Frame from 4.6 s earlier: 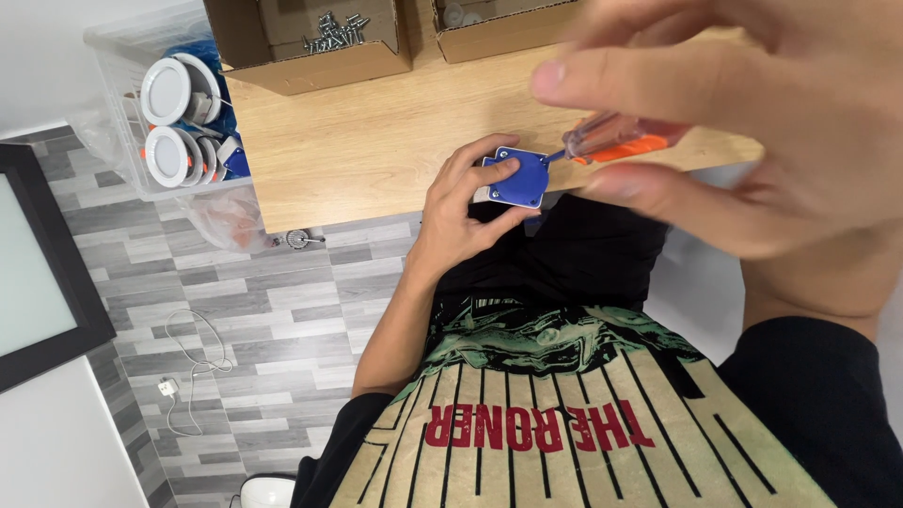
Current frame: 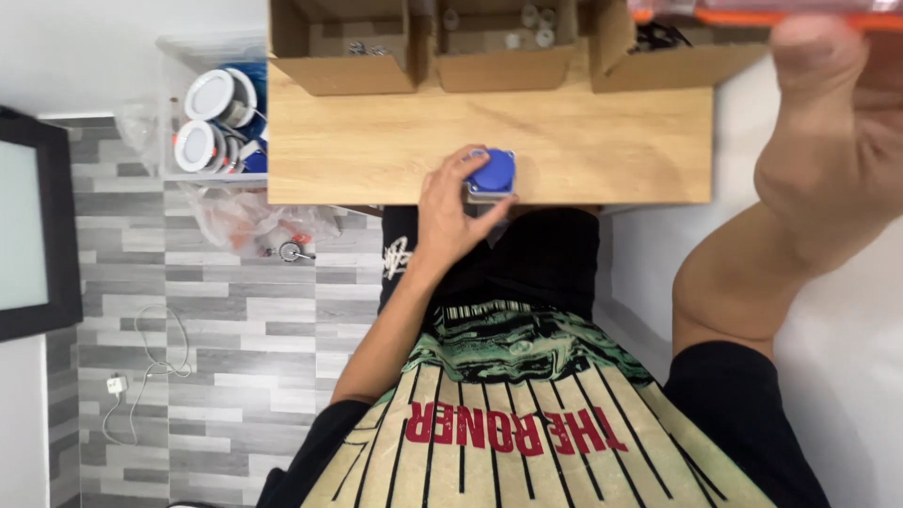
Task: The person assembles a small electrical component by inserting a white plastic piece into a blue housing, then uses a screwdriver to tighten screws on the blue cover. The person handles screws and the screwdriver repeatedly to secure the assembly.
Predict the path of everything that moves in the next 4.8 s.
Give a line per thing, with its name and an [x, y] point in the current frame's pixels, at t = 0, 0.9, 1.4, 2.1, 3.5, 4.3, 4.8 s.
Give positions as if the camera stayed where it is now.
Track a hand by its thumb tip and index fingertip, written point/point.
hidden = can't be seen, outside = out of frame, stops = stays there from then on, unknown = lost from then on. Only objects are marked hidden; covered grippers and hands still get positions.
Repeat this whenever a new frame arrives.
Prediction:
blue and white socket housing: [491, 174] [496, 185] [498, 190] [494, 172] [461, 117] stops
orange-handled screwdriver: hidden [484, 51] [433, 71] [486, 62] [626, 213] [592, 237] [616, 224]
small silver screw: hidden hidden hidden [378, 48] [454, 193] [437, 224] [453, 231]
left hand: [516, 203]/[484, 156] [525, 232]/[507, 193] [524, 237]/[512, 204] [537, 228]/[508, 173] [458, 198]/[455, 183] [436, 227]/[437, 215] [457, 234]/[458, 225]

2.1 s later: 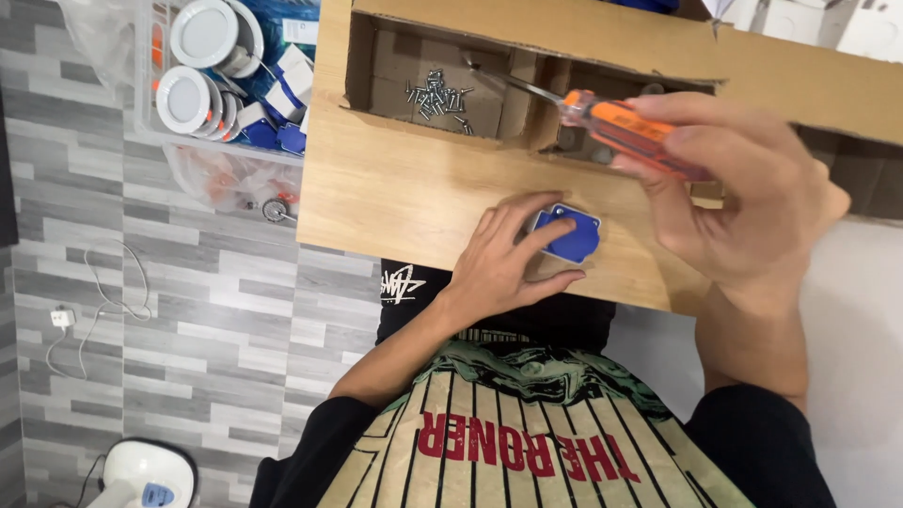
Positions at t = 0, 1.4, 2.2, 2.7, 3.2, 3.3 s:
blue and white socket housing: [567, 234] [580, 212] stops
orange-handled screwdriver: [607, 120] [682, 286] [637, 300] [673, 303] [766, 325] [776, 324]
small silver screw: [470, 62] [506, 232] [475, 257] [493, 269] [589, 266] [595, 266]
left hand: [582, 280]/[570, 220] [511, 242]/[514, 228] [474, 261]/[478, 248] [497, 274]/[499, 263] [534, 269]/[530, 239] [535, 264]/[531, 234]
right hand: [624, 142]/[662, 155] [726, 315]/[780, 308] [668, 325]/[709, 340] [713, 319]/[750, 296] [872, 386]/[840, 324] [893, 396]/[856, 319]

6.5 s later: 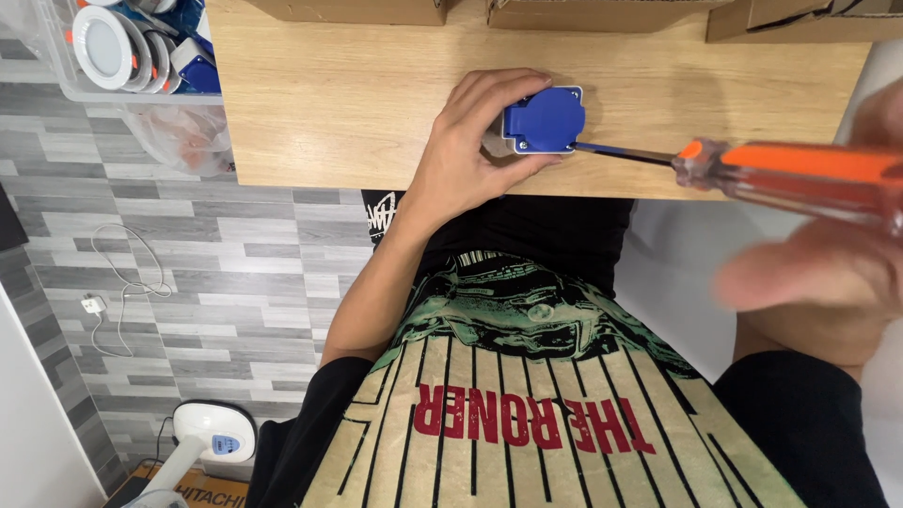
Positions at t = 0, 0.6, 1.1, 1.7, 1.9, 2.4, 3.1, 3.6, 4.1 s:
orange-handled screwdriver: [741, 169] [733, 159] [730, 137] [700, 140] [705, 140] [720, 149] [721, 158] [707, 154] [702, 148]
small silver screw: [573, 145] [572, 140] [571, 139] [575, 144] [587, 148] [588, 144] [594, 142] [600, 140] [597, 135]
right hand: [729, 249]/[871, 133] [686, 206]/[745, 143] [730, 174]/[820, 7] [647, 182]/[805, 41] [681, 208]/[810, 46] [656, 198]/[814, 62] [694, 186]/[754, 87] [714, 218]/[729, 94] [637, 214]/[743, 101]

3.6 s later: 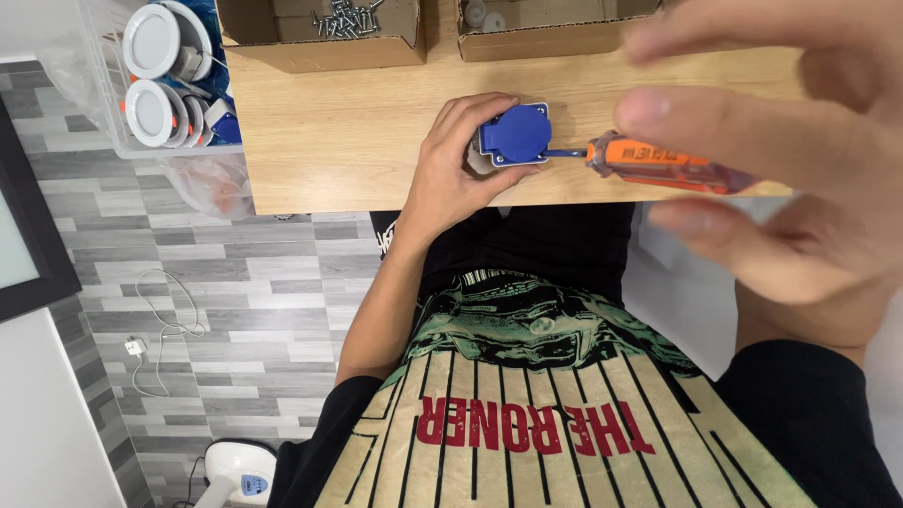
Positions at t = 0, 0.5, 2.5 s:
blue and white socket housing: [515, 135] [517, 133] [514, 104]
left hand: [540, 170]/[514, 101] [539, 170]/[514, 101] [541, 142]/[507, 74]
right hand: [654, 214]/[640, 106] [592, 217]/[666, 111] unknown

